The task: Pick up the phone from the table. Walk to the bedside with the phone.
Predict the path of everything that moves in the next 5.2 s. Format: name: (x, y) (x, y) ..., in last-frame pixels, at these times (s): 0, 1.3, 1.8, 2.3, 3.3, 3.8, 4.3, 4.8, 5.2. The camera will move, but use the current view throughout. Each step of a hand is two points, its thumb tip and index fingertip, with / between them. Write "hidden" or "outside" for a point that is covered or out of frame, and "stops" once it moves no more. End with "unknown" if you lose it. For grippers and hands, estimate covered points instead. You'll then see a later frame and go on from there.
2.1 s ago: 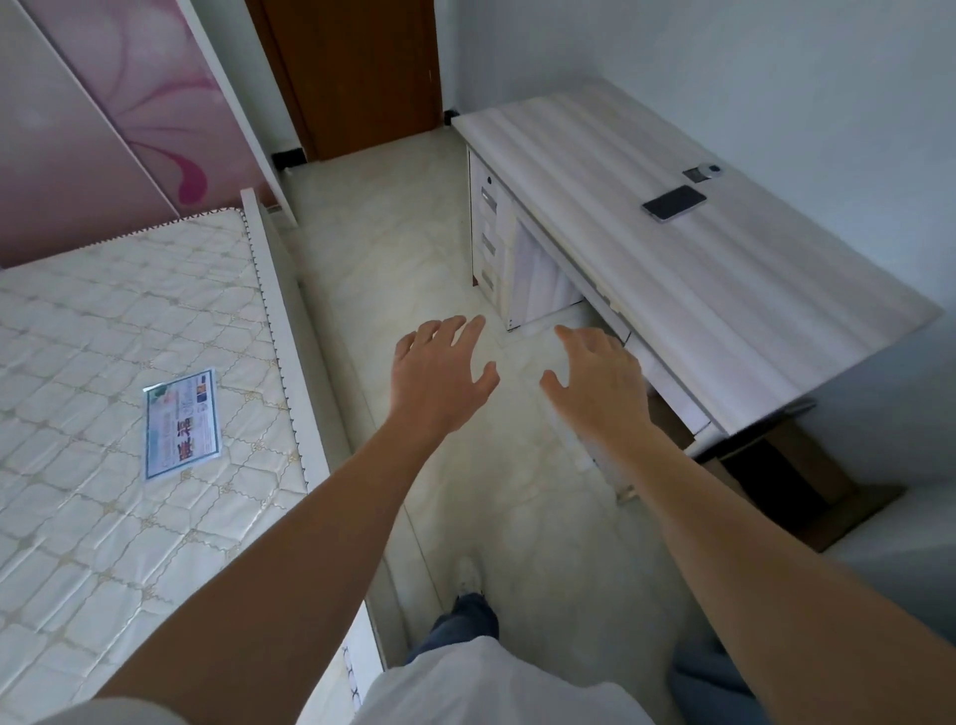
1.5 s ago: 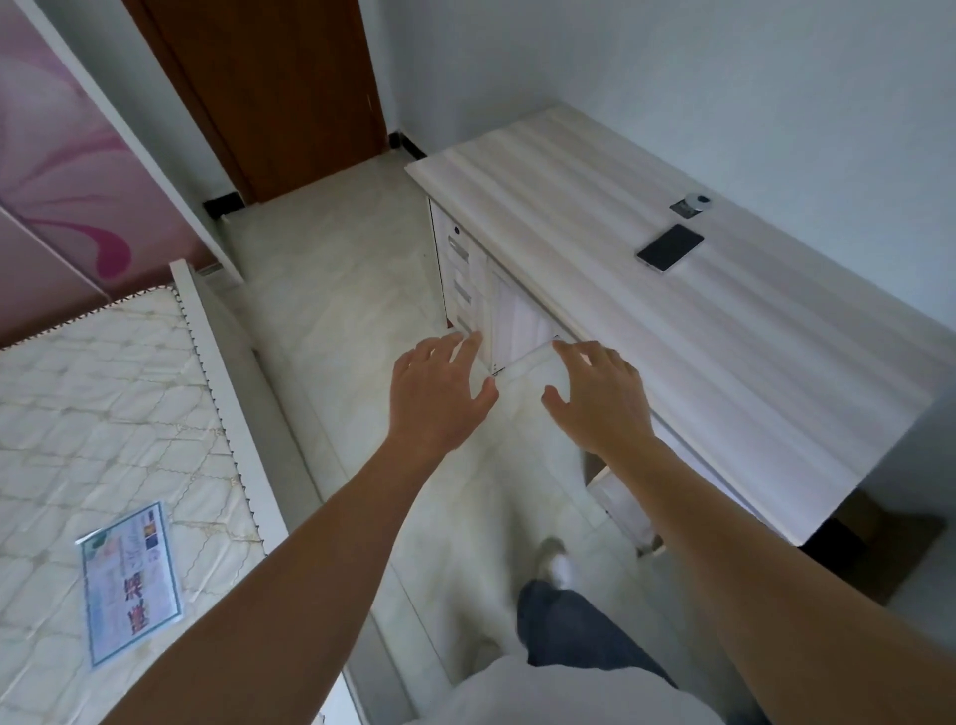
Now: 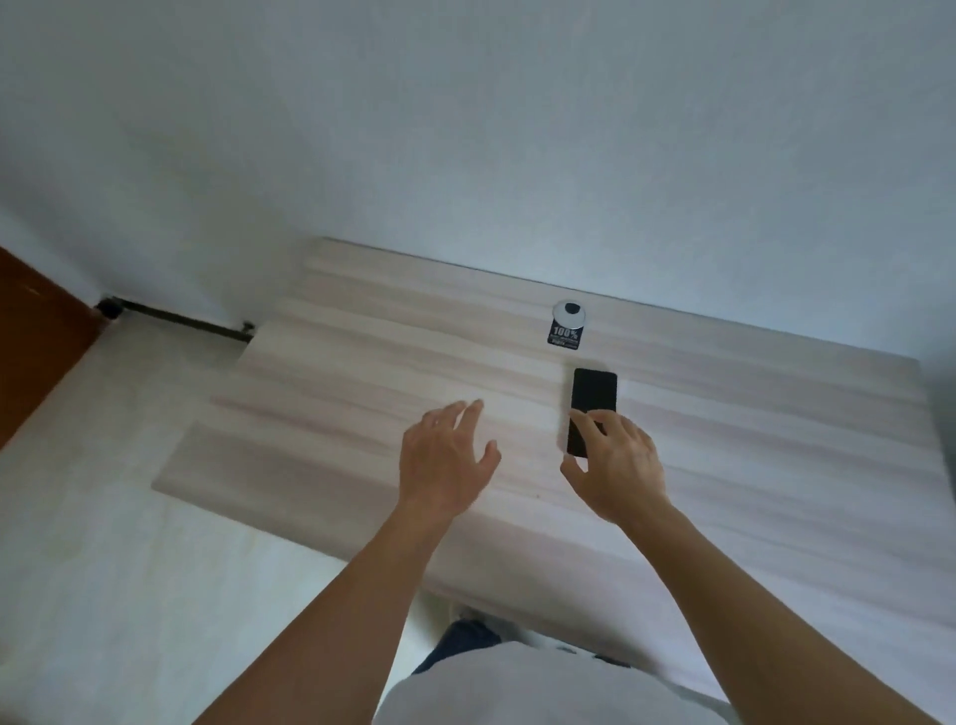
black smartphone: (593, 401) (601, 402) (604, 416) (609, 409) (582, 442) (515, 436) (419, 547) outside outside
left hand: (489, 443)/(473, 403) (622, 408)/(578, 383) (623, 406)/(590, 392) (614, 394)/(604, 394) (590, 417)/(585, 413) (512, 409)/(506, 409) (401, 526)/(395, 531) outside outside
right hand: (566, 458)/(576, 417) (637, 469)/(647, 431) (639, 463)/(647, 431) (654, 439)/(658, 421) (596, 485)/(577, 493) (543, 468)/(527, 484) (464, 565)/(463, 593) outside outside

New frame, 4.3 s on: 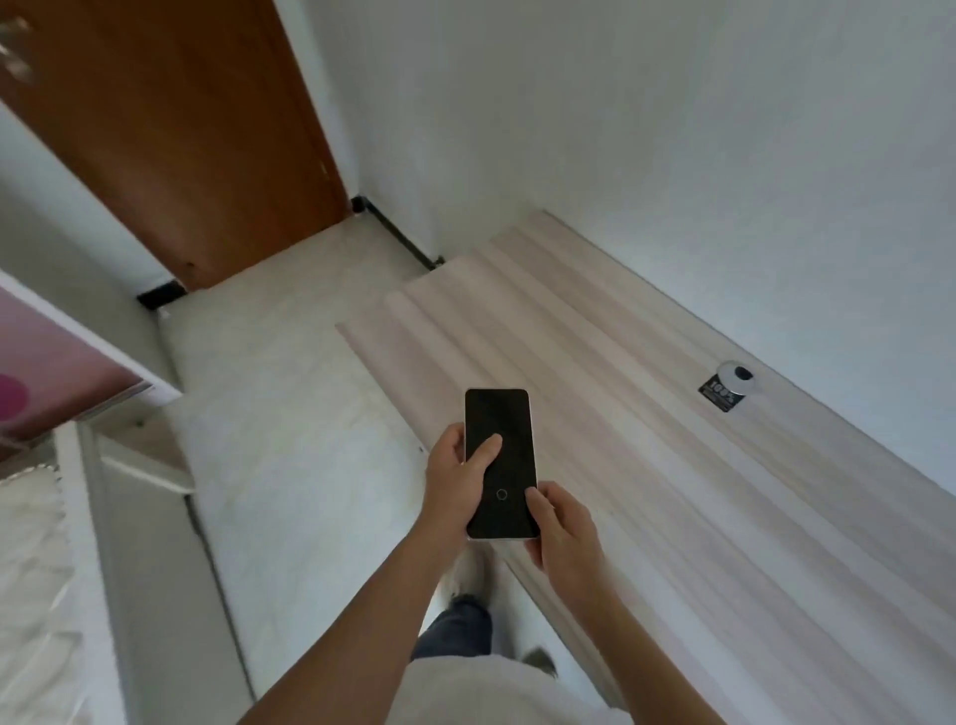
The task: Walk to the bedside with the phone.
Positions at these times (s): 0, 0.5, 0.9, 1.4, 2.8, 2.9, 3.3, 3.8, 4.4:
black smartphone: (500, 463) (289, 518) (146, 461) (66, 385) outside outside outside outside outside
left hand: (497, 436)/(489, 440) (272, 497)/(267, 502) (129, 445)/(128, 454) (53, 372)/(55, 379) outside outside outside outside outside
right hand: (528, 498)/(515, 520) (330, 533)/(327, 557) (185, 466)/(186, 488) (99, 385)/(93, 402) outside outside outside outside outside

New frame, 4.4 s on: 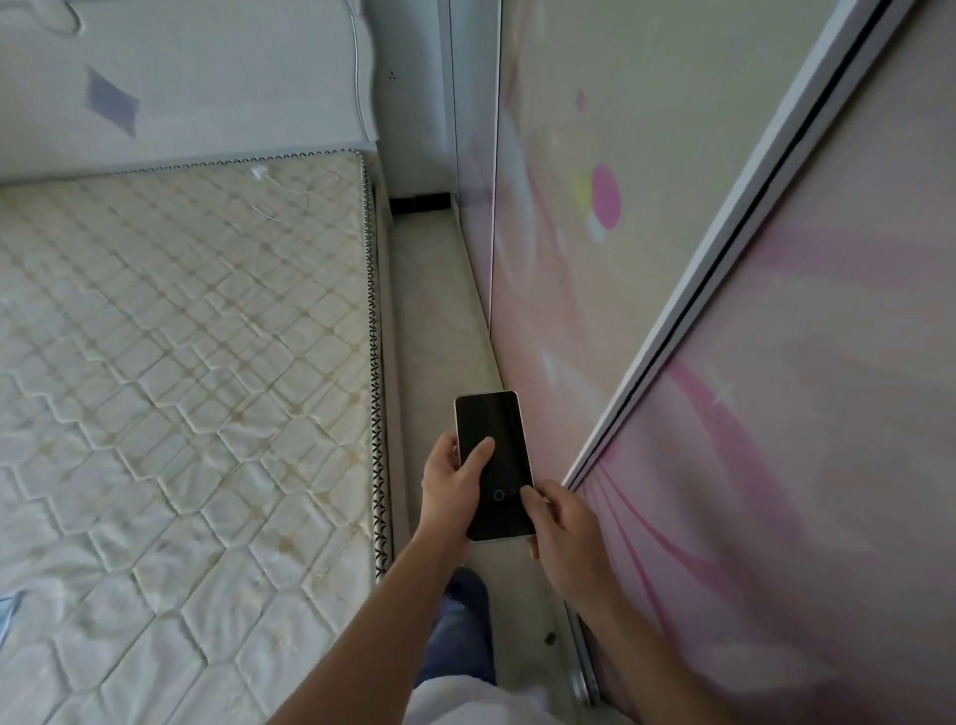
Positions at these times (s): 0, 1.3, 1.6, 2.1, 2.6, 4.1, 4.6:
black smartphone: (496, 465) (381, 183) (389, 144) (387, 104) (365, 66) (291, 40) (274, 78)
left hand: (489, 448)/(483, 449) (377, 171)/(374, 173) (385, 128)/(383, 132) (384, 93)/(382, 95) (362, 56)/(361, 60) (285, 31)/(283, 34) (271, 76)/(263, 78)
right hand: (523, 496)/(509, 511) (398, 192)/(394, 202) (404, 153)/(396, 160) (398, 105)/(394, 121) (373, 67)/(368, 77) (301, 33)/(309, 48) (286, 72)/(294, 67)

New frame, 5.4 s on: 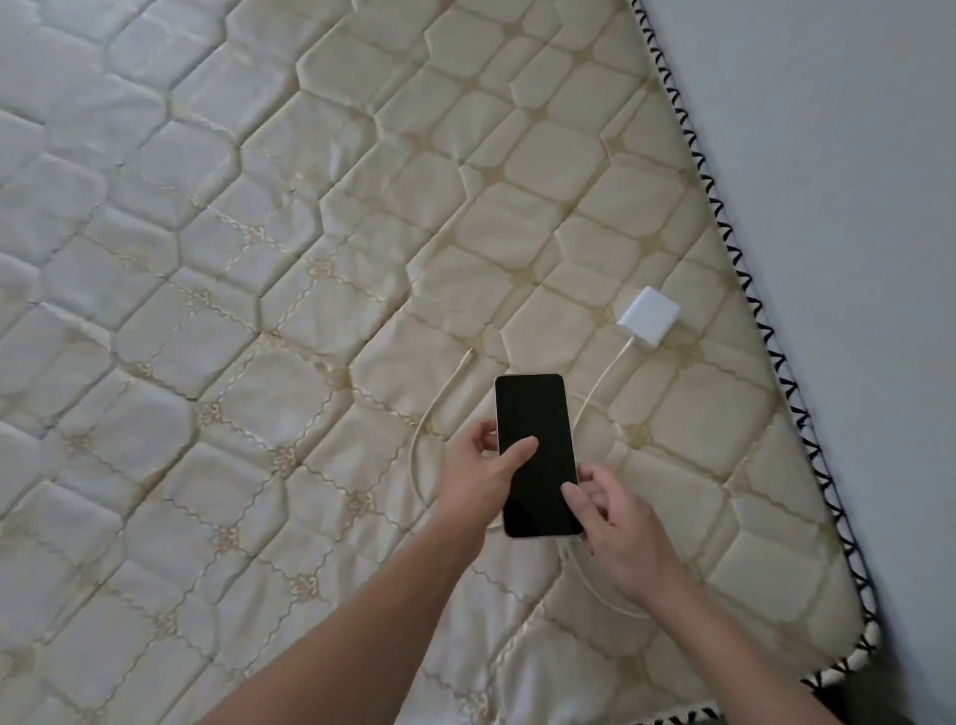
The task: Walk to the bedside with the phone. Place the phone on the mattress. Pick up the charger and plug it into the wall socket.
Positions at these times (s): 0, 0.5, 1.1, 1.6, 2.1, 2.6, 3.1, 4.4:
black smartphone: (538, 454) (516, 358) stops
white charger adapter: (648, 317) (648, 317) (648, 317) (635, 308) (706, 361) hidden hidden outside
white charging cable: (575, 561) (575, 561) (575, 561) (575, 561) (567, 494) outside outside outside
left hand: (533, 443)/(520, 433) (518, 346)/(487, 347) (444, 342)/(421, 292) (442, 383)/(420, 296) (430, 389)/(417, 301) outside unknown
right hand: (565, 483)/(561, 491) (548, 380)/(558, 399) (624, 336)/(655, 329) (598, 315)/(662, 312) (678, 363)/(697, 388) outside unknown

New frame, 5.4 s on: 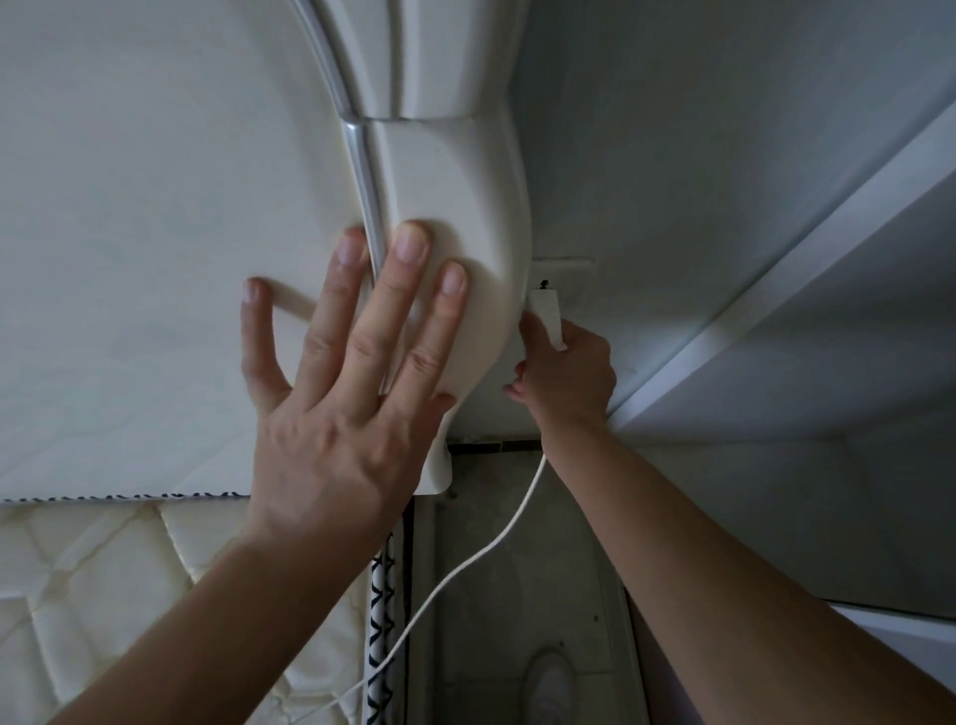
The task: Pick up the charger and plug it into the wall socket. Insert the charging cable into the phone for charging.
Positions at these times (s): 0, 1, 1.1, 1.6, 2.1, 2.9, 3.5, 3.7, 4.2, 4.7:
white charging cable: (445, 582) (451, 576) (452, 571) (452, 571) (452, 571) (452, 571) (452, 571) (452, 571) (452, 571) outside
left hand: (447, 374)/(430, 265) (423, 440)/(448, 287) (420, 476)/(450, 299) unknown
right hand: (527, 312)/(518, 343) (510, 332)/(535, 349) (528, 326)/(568, 311) unknown

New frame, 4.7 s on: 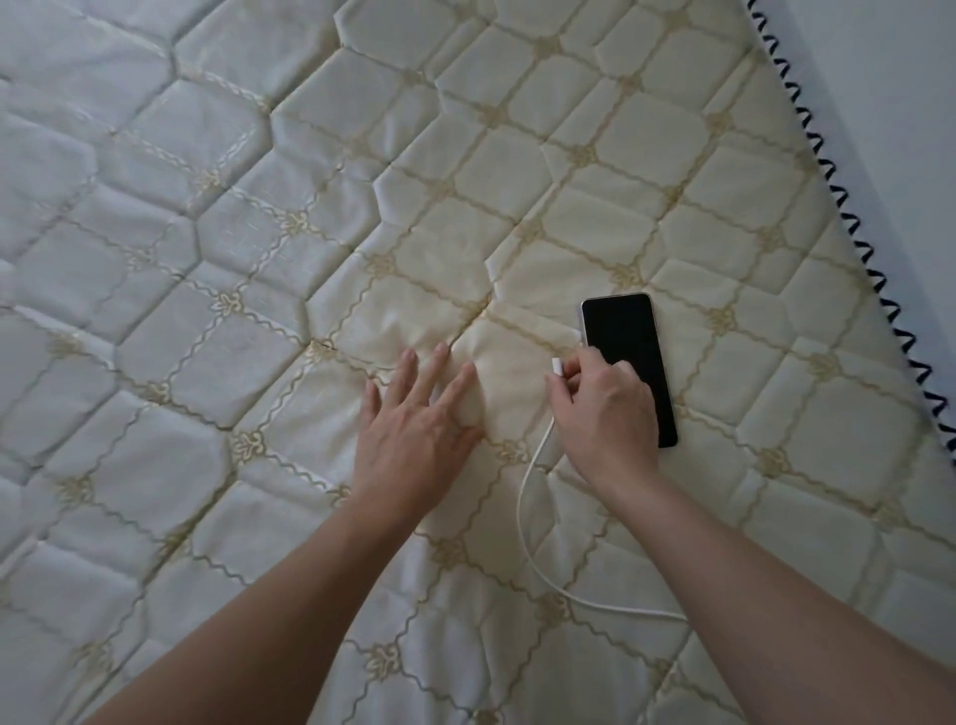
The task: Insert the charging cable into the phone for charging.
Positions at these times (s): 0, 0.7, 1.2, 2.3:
white charging cable: (535, 565) (493, 605) (479, 610) (489, 609)
left hand: (481, 425)/(466, 358) (648, 397)/(652, 327) (658, 391)/(661, 307) (661, 386)/(664, 287)
right hand: (553, 368)/(564, 378) (655, 487)/(663, 516) (656, 478)/(667, 509) (648, 454)/(651, 472)

